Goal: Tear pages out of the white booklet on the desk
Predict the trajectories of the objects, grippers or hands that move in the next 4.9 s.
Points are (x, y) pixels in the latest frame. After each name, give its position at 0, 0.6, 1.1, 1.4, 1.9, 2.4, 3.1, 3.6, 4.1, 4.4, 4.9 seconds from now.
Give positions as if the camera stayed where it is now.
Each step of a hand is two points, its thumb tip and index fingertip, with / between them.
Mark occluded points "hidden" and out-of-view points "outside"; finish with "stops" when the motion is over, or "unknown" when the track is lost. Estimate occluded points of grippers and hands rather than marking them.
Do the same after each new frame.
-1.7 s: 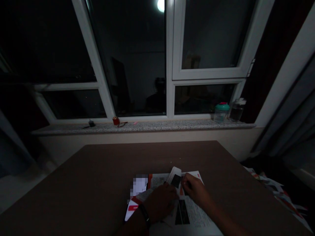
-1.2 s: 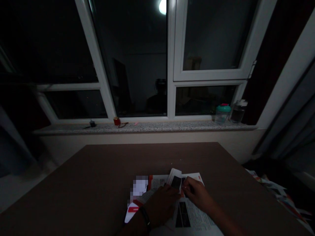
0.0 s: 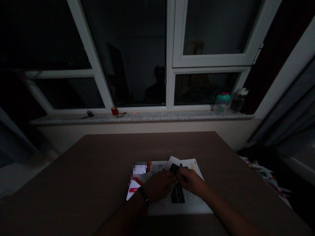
loose printed page with red border: (157, 180) (156, 181) (157, 182) (157, 183) (157, 187) (156, 189) (156, 189) (156, 189) (156, 189) (156, 189) (154, 193)
right hand: (180, 179)/(179, 181) (180, 179)/(179, 182) (183, 170)/(183, 172) (185, 170)/(183, 171) (183, 172)/(183, 172) (182, 175)/(183, 175) (182, 171)/(182, 174) (182, 178)/(182, 181) (182, 179)/(182, 181) (183, 169)/(183, 172) (184, 173)/(184, 175)

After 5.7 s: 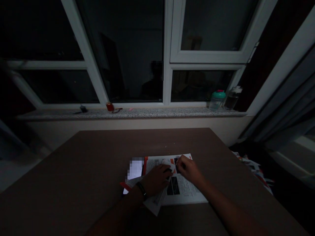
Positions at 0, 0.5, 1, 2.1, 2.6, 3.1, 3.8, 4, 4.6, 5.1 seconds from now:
loose printed page with red border: (150, 187) (150, 187) (150, 187) (152, 186) (151, 186) (153, 185) (153, 185) (153, 179) (152, 167) (152, 167)
left hand: (168, 183)/(173, 176) (168, 183)/(173, 176) (168, 183)/(174, 176) (168, 184)/(174, 173) (168, 184)/(174, 173) (168, 184)/(175, 172) (169, 184)/(175, 171) (172, 188)/(175, 172) (168, 177)/(171, 175) (166, 172)/(171, 171)
right hand: (179, 165)/(179, 167) (176, 168)/(176, 171) (177, 168)/(177, 170) (177, 168)/(178, 168) (177, 167)/(179, 167) (180, 161)/(181, 163) (178, 166)/(179, 167) (181, 164)/(181, 164) (177, 172)/(176, 171) (176, 172)/(177, 173)

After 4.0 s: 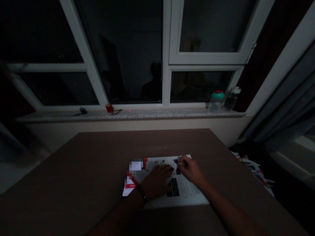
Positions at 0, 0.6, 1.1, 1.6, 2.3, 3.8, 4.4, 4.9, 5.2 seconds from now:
loose printed page with red border: (153, 180) (152, 169) (152, 169) (152, 169) (155, 181) stops
left hand: (172, 189)/(175, 173) (168, 178)/(171, 176) (166, 174)/(171, 172) (165, 173)/(171, 171) (169, 182)/(175, 173) (171, 187)/(174, 172) stops
right hand: (181, 165)/(180, 165) (177, 173)/(175, 172) (176, 174)/(177, 174) (175, 174)/(177, 175) (182, 164)/(178, 157) (177, 165)/(175, 164) (176, 173)/(173, 170) (176, 167)/(174, 166) (176, 172)/(173, 170)

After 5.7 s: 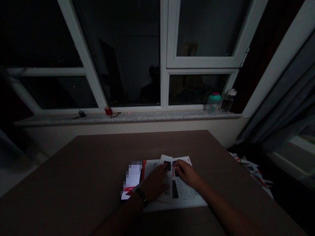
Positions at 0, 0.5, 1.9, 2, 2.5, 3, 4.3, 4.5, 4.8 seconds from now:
left hand: (167, 186)/(170, 171) (167, 184)/(170, 171) (168, 186)/(170, 170) (168, 188)/(170, 170) (169, 190)/(170, 170) (169, 190)/(170, 171) (170, 190)/(170, 170) (170, 193)/(170, 171) (170, 190)/(170, 170)
right hand: (177, 169)/(174, 167) (175, 173)/(176, 175) (175, 173)/(173, 174) (174, 171)/(173, 172) (173, 173)/(173, 176) (174, 178)/(173, 180) (173, 176)/(174, 175) (174, 183)/(176, 181) (173, 178)/(174, 177)

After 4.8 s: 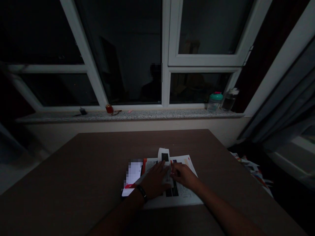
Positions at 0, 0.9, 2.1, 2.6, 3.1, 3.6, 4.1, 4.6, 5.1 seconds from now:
left hand: (170, 188)/(170, 168) (165, 183)/(169, 169) (168, 186)/(172, 168) (169, 187)/(171, 169) (168, 185)/(172, 170) (167, 184)/(172, 170) (168, 184)/(172, 170) (168, 185)/(172, 170) (169, 188)/(172, 173)
right hand: (174, 176)/(174, 175) (174, 188)/(177, 187) (175, 177)/(175, 177) (175, 173)/(174, 173) (175, 173)/(174, 174) (176, 180)/(175, 180) stops

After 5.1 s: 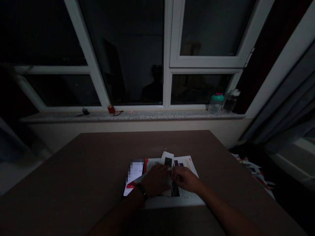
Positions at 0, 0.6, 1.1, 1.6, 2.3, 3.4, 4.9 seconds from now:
loose printed page with red border: (156, 178) (156, 179) (157, 189) (157, 189) (156, 188) (170, 196) (174, 210)
left hand: (170, 188)/(173, 174) (170, 187)/(173, 171) (170, 182)/(174, 176) (166, 178)/(171, 163) (169, 178)/(169, 160) (174, 188)/(176, 178) (168, 174)/(169, 175)
right hand: (176, 179)/(175, 179) (176, 176)/(175, 176) (179, 172)/(179, 172) (179, 168)/(175, 167) (177, 164)/(177, 168) (179, 171)/(175, 162) (174, 174)/(171, 171)

